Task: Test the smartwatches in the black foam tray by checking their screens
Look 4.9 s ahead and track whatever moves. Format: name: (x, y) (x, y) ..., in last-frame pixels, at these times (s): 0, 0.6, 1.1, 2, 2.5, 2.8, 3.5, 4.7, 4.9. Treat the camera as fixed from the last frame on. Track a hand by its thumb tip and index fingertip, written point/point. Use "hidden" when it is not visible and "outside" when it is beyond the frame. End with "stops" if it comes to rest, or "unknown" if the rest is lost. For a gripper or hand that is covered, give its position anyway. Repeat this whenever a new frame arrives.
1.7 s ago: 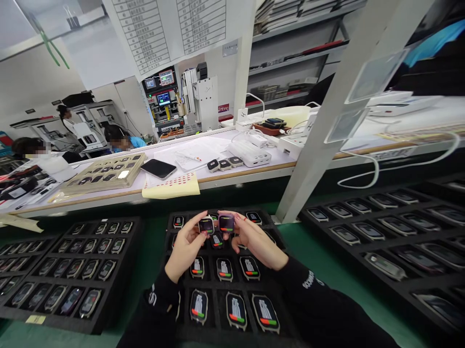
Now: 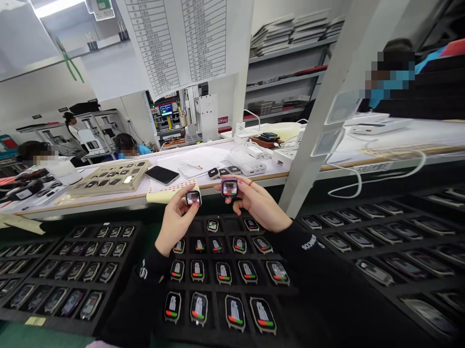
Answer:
silver smartwatch: (193, 198) (195, 205) (198, 214) (194, 225) (194, 222) (199, 222) (195, 219) hidden hidden
purple smartwatch: (230, 188) (231, 186) (236, 166) (243, 167) (257, 203) (257, 216) (253, 224) (221, 231) (220, 231)
left hand: (199, 203)/(194, 186) (195, 205)/(196, 193) (203, 220)/(200, 202) (199, 225)/(197, 214) (200, 229)/(197, 213) (204, 230)/(201, 214) (199, 222)/(199, 212) (226, 243)/(222, 218) (226, 243)/(220, 222)
right hand: (234, 180)/(222, 177) (235, 180)/(223, 176) (238, 161)/(229, 158) (248, 158)/(236, 157) (265, 190)/(245, 190) (264, 205)/(245, 205) (258, 211)/(240, 210) (225, 223)/(220, 222) (229, 234)/(225, 225)

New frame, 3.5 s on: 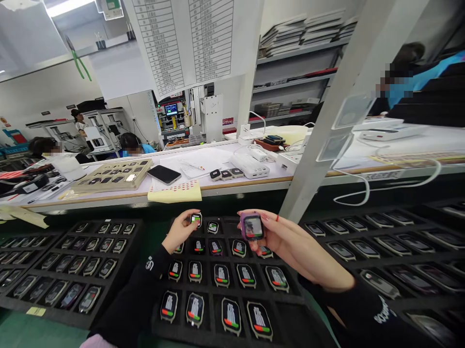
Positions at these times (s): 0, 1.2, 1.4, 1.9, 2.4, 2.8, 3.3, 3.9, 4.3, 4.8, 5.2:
purple smartwatch: (253, 227) (221, 233) (219, 233) (222, 240) (226, 239) (227, 245) (187, 166) stops
clear screen protective film: hidden hidden hidden hidden hidden (229, 244) (276, 227) (271, 227) hidden hidden hidden
left hand: (199, 222)/(200, 212) (225, 245)/(222, 220) (224, 245)/(220, 224) (228, 256)/(224, 230) (234, 257)/(227, 231) (230, 259)/(231, 234) (191, 174)/(186, 159) stops
right hand: (258, 215)/(240, 213) (225, 225)/(219, 224) (228, 236)/(225, 227) (231, 238)/(228, 243) (236, 246)/(233, 249) (240, 239)/(238, 246) (284, 221)/(278, 225) (275, 229)/(271, 226) stops

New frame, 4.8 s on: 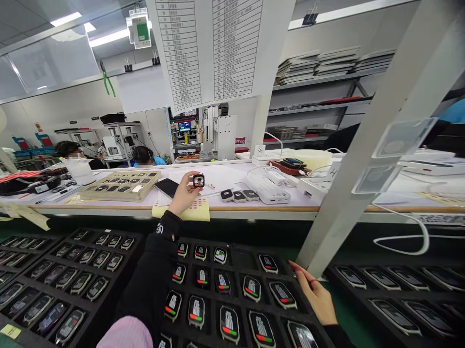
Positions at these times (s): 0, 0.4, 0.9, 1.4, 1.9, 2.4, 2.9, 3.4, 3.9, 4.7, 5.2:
purple smartwatch: (198, 181) (198, 180) (198, 180) (197, 179) (202, 185) (231, 272) (233, 279) (235, 280) (236, 281) (241, 294) (242, 298)
clear screen protective film: hidden hidden hidden hidden (298, 263) (232, 271) (234, 279) (236, 281) (237, 282) (241, 294) (242, 298)
left hand: (200, 189)/(199, 175) (202, 189)/(198, 175) (202, 188)/(198, 175) (203, 187)/(197, 174) (210, 194)/(203, 178) (236, 293)/(229, 253) (236, 300)/(233, 261) (238, 302)/(236, 262) (241, 304)/(237, 263) (240, 318)/(242, 276) (239, 319)/(242, 277)
right hand: (297, 269)/(289, 265) (297, 269)/(290, 265) (297, 269)/(289, 265) (296, 269)/(289, 266) (308, 262)/(301, 255) (243, 273)/(240, 276) (242, 277)/(245, 288) (245, 276)/(249, 289) (245, 278)/(249, 288) (247, 280)/(231, 277) (250, 308)/(223, 274)

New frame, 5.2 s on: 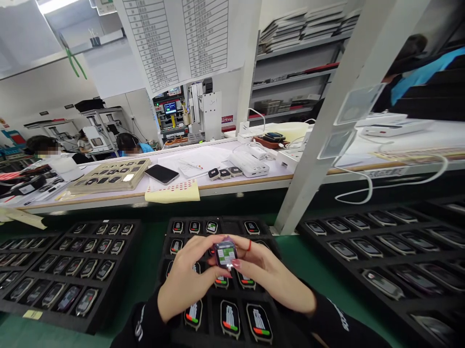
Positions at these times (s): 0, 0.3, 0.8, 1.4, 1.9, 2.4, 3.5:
purple smartwatch: (226, 254) (225, 255) (230, 244) (228, 226) hidden hidden hidden
silver smartwatch: (211, 227) (211, 227) (211, 227) (211, 227) (209, 227) (204, 225) (240, 244)
left hand: (225, 270)/(225, 239) (224, 269)/(225, 239) (175, 265)/(172, 247) (144, 287)/(146, 280) (148, 283)/(152, 279) (143, 283)/(148, 278) (157, 260)/(159, 259)
right hand: (230, 258)/(210, 240) (228, 260)/(211, 241) (226, 253)/(223, 235) (222, 215)/(222, 220) (209, 222)/(212, 223) (208, 219)/(209, 222) (229, 233)/(217, 238)

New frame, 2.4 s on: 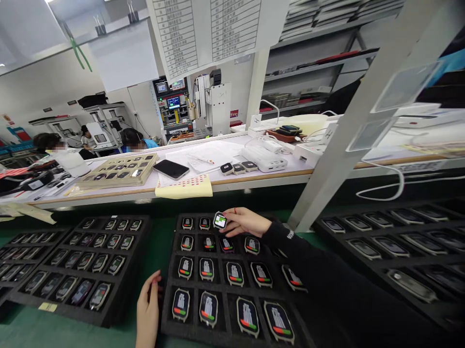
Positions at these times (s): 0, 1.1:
silver smartwatch: (219, 221) (273, 241)
left hand: (155, 278)/(159, 273) (168, 256)/(169, 255)
right hand: (220, 215)/(221, 218) (253, 230)/(235, 234)

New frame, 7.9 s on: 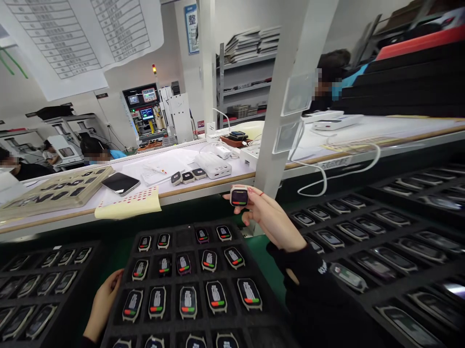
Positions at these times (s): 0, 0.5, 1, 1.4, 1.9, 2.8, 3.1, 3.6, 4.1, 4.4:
silver smartwatch: (239, 197) (238, 195) (235, 198) (236, 196) (169, 209) (157, 249) (161, 249) (129, 191) (130, 177) (136, 185)
clear screen protective film: hidden hidden hidden hidden hidden hidden (162, 247) (149, 313) (157, 295) (174, 224)
left hand: (124, 274)/(126, 272) (124, 274)/(125, 271) (125, 274)/(125, 270) (124, 273)/(126, 271) (118, 257)/(124, 246) (162, 262)/(156, 230) (165, 259)/(161, 231) (136, 202)/(126, 182) (136, 187)/(128, 167) (141, 196)/(135, 172)
right hand: (245, 189)/(232, 189) (240, 197)/(231, 187) (235, 205)/(226, 186) (242, 188)/(227, 186) (168, 201)/(169, 203) (156, 241)/(158, 237) (166, 237)/(160, 238) (157, 291)/(157, 311) (166, 278)/(161, 291) (181, 220)/(172, 219)

